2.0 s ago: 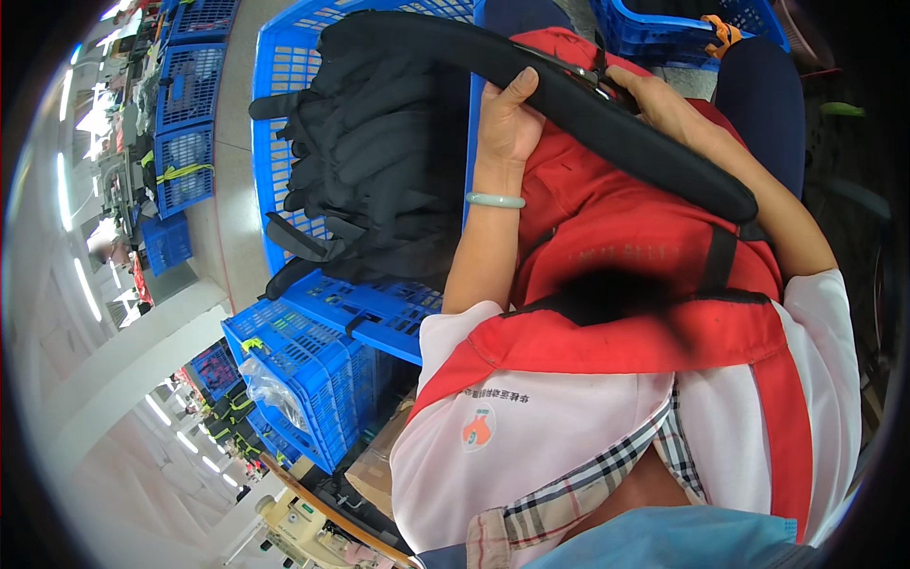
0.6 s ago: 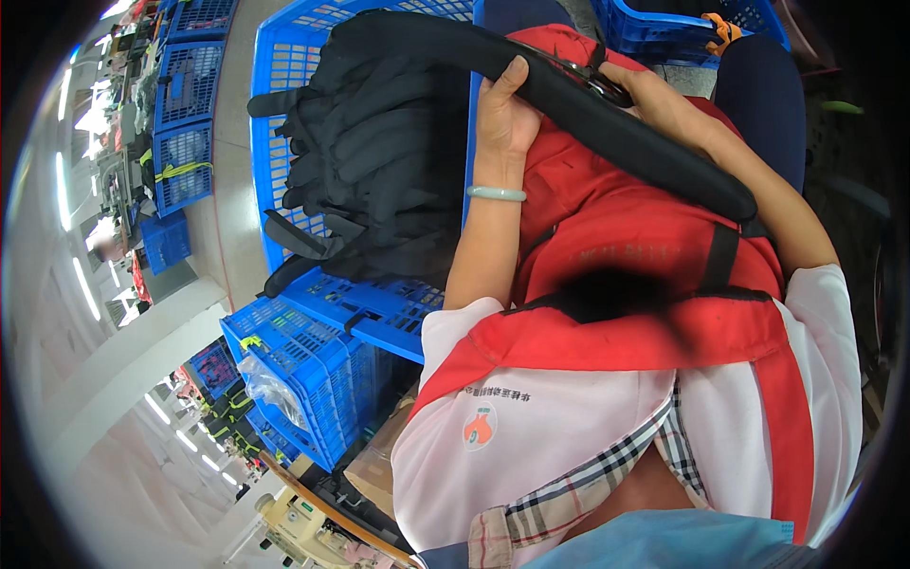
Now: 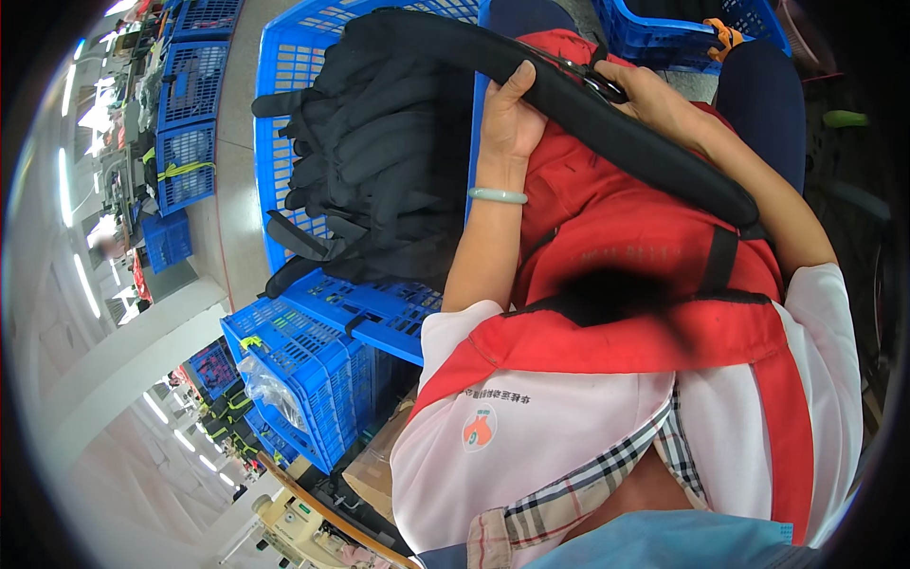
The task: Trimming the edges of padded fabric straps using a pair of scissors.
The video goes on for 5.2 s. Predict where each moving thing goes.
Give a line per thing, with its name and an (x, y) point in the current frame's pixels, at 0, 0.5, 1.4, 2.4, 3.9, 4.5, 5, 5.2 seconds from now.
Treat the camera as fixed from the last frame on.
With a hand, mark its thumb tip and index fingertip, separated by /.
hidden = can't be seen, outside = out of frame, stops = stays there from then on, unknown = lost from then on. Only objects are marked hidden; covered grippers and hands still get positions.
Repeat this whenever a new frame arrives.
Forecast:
black-handled scissors: (589, 75) (604, 49) hidden (683, 6) (614, 44) (665, 22) (617, 54) (620, 57)
black padded strap: (562, 95) (563, 88) outside hidden hidden hidden hidden hidden
black padded strap: hidden hidden hidden hidden (510, 50) (511, 72) (489, 57) (491, 56)
left hand: (531, 68)/(524, 50) (526, 57)/(522, 41) (613, 27)/(615, 14) (437, 207)/(434, 208) (527, 59)/(528, 42) (506, 55)/(500, 40) (548, 81)/(532, 53) (534, 74)/(514, 46)
right hand: (595, 105)/(598, 90) (591, 63)/(597, 54) unknown

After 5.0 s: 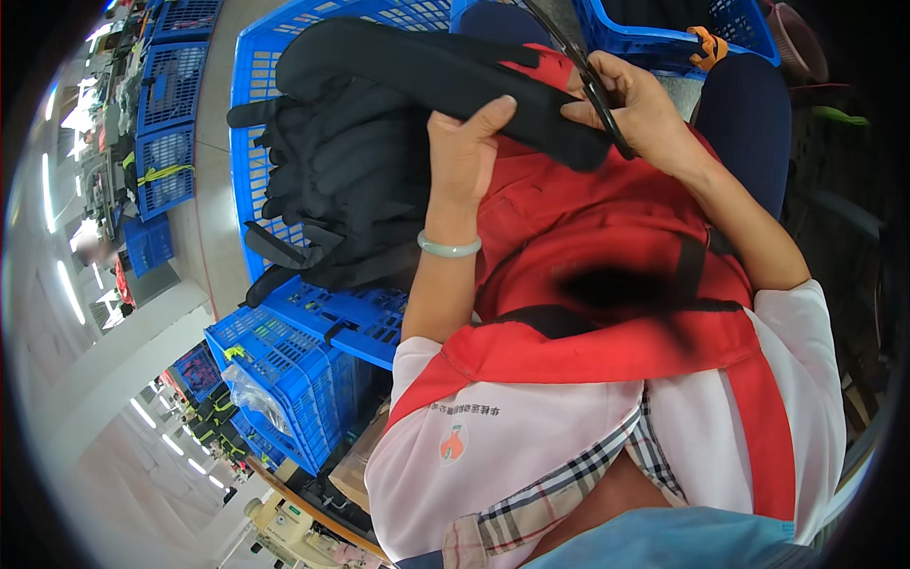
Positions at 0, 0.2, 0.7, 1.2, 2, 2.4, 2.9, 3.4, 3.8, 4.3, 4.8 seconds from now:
black-handled scissors: (589, 77) (591, 80) (600, 120) (591, 127) (589, 126) (573, 125) (577, 126) (559, 117) (563, 121) (560, 133) (563, 129)
black padded strap: (455, 83) (456, 83) (461, 82) (461, 85) (456, 94) (448, 93) (455, 99) (453, 100) (446, 101) stops
left hand: (514, 107)/(499, 77) (499, 101)/(481, 71) (519, 121)/(503, 88) (516, 126)/(501, 92) (515, 132)/(504, 100) (506, 125)/(495, 97) (483, 119)/(480, 93) (499, 122)/(485, 93) (502, 127)/(486, 101) (491, 140)/(479, 108) (498, 139)/(483, 107)
right hand: (561, 114)/(576, 96) (578, 120)/(590, 105) (625, 205)/(620, 126) (605, 194)/(609, 137) (598, 181)/(614, 145) (587, 201)/(592, 131) (595, 169)/(596, 139) (585, 178)/(583, 123) (595, 185)/(586, 120) (589, 199)/(584, 133) (586, 191)/(588, 139)

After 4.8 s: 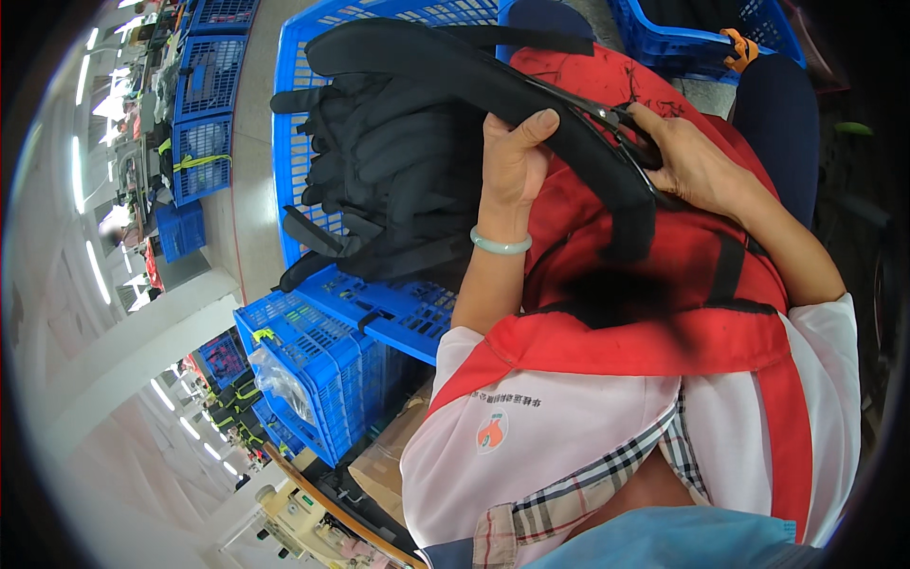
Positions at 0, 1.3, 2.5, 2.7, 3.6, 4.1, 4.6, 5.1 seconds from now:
black-handled scissors: (609, 117) (600, 93) (586, 75) (595, 78) (611, 44) (615, 91) (600, 77) (594, 74)
black padded strap: (498, 88) (499, 72) (495, 71) (497, 73) (488, 53) (491, 59) (501, 53) (493, 43)
left hand: (549, 120)/(534, 90) (537, 90)/(521, 68) (528, 81)/(510, 59) (526, 81)/(509, 59) (508, 55)/(487, 32) (495, 58)/(479, 40) (531, 64)/(507, 32) (516, 47)/(497, 25)
right hand: (631, 177)/(633, 127) (628, 142)/(615, 90) (613, 120)/(606, 80) (625, 127)/(616, 79) (621, 94)/(633, 70) (628, 155)/(631, 96) (604, 137)/(608, 86) (599, 136)/(607, 86)

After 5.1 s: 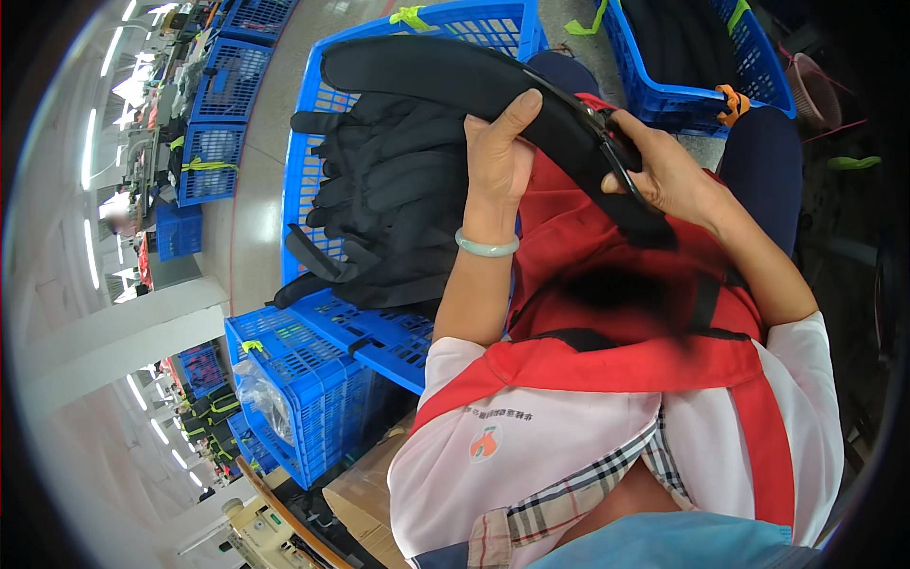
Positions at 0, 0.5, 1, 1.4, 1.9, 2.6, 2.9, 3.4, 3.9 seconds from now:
black-handled scissors: (597, 128) (606, 129) (603, 100) (657, 47) (632, 84) (628, 126) (629, 126) (643, 120) (651, 143)
black padded strap: (515, 94) (522, 95) (519, 72) (504, 54) (563, 216) (569, 212) (576, 217) (576, 228) (578, 220)
left hand: (534, 100)/(520, 78) (543, 106)/(530, 79) (549, 82)/(537, 58) (534, 111)/(530, 84) (597, 127)/(596, 122) (573, 93)/(571, 89) (583, 100)/(579, 94) (599, 112)/(592, 102) (592, 116)/(585, 101)
right hand: (597, 184)/(607, 140) (601, 179)/(611, 149) (602, 150)/(615, 139) (636, 58)/(623, 71) (611, 111)/(615, 116) (619, 193)/(645, 145) (624, 181)/(649, 140) (644, 164)/(667, 136) (643, 197)/(652, 167)

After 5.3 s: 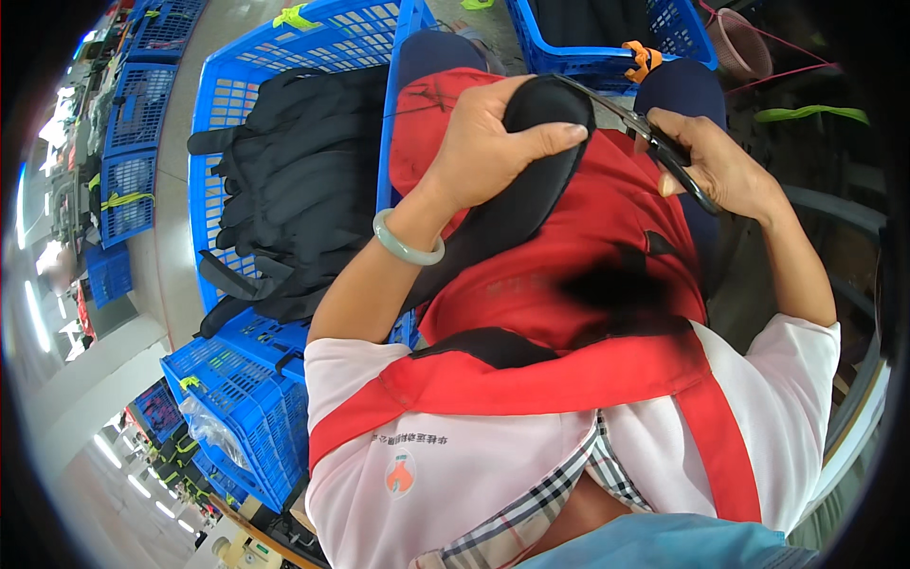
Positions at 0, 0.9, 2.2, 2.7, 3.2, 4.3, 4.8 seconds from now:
black-handled scissors: (643, 131) (702, 141) (630, 114) (599, 137) (575, 153) (561, 153) (547, 147)
black padded strap: (491, 228) (517, 241) (436, 86) (439, 102) (418, 96) (402, 107) (413, 104)
left hand: (577, 136)/(574, 118) (637, 192)/(644, 158) (494, 112)/(513, 88) (524, 127)/(514, 99) (514, 148)/(499, 111) (491, 153)/(475, 109) (484, 141)/(470, 108)
right hand: (645, 188)/(666, 156) (721, 206)/(753, 145) (631, 147)/(645, 155) (595, 175)/(625, 167) (584, 223)/(596, 175) (571, 212)/(585, 180) (553, 209)/(566, 161)

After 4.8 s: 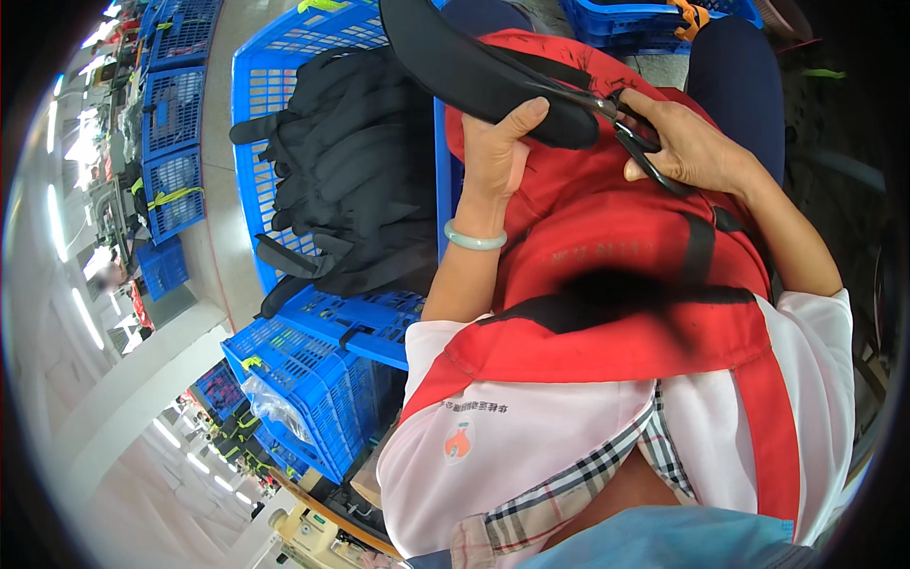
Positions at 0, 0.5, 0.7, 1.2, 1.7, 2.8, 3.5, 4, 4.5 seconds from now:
black-handled scissors: (609, 110) (600, 107) (593, 106) (595, 103) (589, 99) (590, 99) (595, 101) (588, 97) (584, 96)
left hand: (543, 105)/(523, 71) (520, 94)/(505, 65) (529, 99)/(510, 66) (510, 90)/(495, 61) (518, 84)/(495, 57) (525, 90)/(500, 63) (526, 100)/(507, 71) (520, 99)/(504, 72) (516, 89)/(494, 65)
right hand: (620, 175)/(628, 123) (611, 167)/(625, 122) (606, 176)/(611, 112) (613, 156)/(621, 117) (602, 157)/(604, 104) (613, 146)/(610, 113) (623, 162)/(616, 103) (609, 140)/(604, 102) (605, 136)/(601, 99)

